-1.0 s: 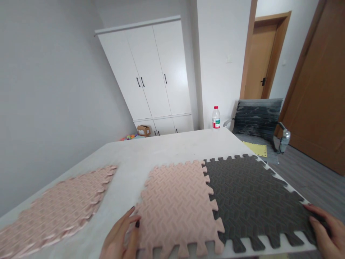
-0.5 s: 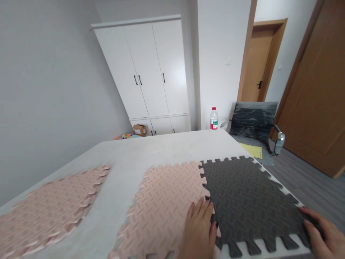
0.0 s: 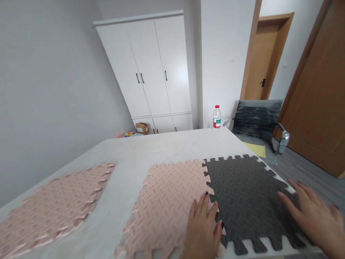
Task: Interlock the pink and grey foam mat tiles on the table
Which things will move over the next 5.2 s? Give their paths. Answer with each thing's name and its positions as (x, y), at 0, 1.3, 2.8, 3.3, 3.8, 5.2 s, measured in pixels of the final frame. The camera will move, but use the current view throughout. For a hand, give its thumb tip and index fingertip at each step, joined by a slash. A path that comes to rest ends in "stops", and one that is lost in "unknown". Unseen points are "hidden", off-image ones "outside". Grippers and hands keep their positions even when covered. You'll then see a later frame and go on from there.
pink foam mat tile: (58, 201) (58, 201) (133, 145) (226, 145) (221, 145) (220, 143)
left hand: (220, 224)/(219, 205) (225, 226)/(218, 204) (106, 165)/(107, 165) (201, 158)/(203, 157) (208, 158)/(205, 157) (218, 155)/(208, 154)
right hand: (273, 190)/(277, 175) (209, 191)/(204, 180) (229, 152)/(220, 156) (256, 143)/(253, 145) (244, 149)/(242, 146) (232, 154)/(240, 150)

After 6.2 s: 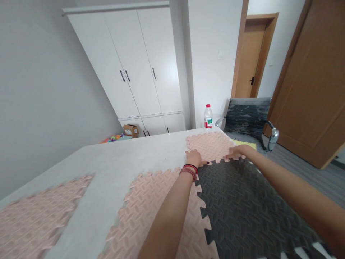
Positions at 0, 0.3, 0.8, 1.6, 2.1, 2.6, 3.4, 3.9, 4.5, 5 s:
pink foam mat tile: (30, 217) (30, 217) (30, 217) (30, 217) (4, 244) (91, 163) (171, 156) (166, 155) (164, 156) (163, 157)
left hand: (209, 161)/(199, 156) (204, 163)/(200, 156) (198, 165)/(198, 156) (137, 188)/(142, 189) outside (50, 201)/(47, 204) (142, 178)/(144, 171) (139, 177)/(141, 170) (139, 176)/(141, 172) (139, 177)/(140, 175)

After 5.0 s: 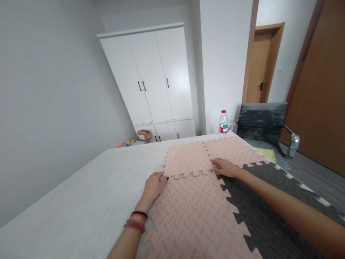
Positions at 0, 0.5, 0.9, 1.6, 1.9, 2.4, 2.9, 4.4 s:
left hand: (166, 178)/(165, 176) (165, 179)/(164, 176) (174, 184)/(180, 180) (175, 185)/(179, 180) (176, 185)/(179, 180) (178, 185)/(179, 179) (177, 186)/(179, 180) (174, 186)/(178, 179)
right hand: (213, 170)/(213, 166) (212, 171)/(212, 167) (208, 175)/(204, 173) (184, 189)/(184, 181) (185, 188)/(185, 180) (202, 185)/(201, 175) unknown

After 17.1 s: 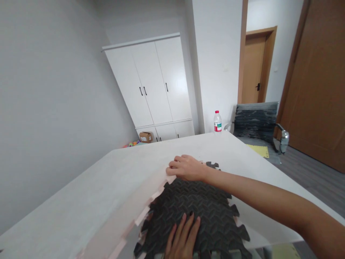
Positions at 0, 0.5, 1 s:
pink foam mat tile: (135, 212) (195, 174) (197, 196)
right hand: (175, 172)/(171, 172) (237, 187)/(228, 190) (251, 204)/(253, 224)

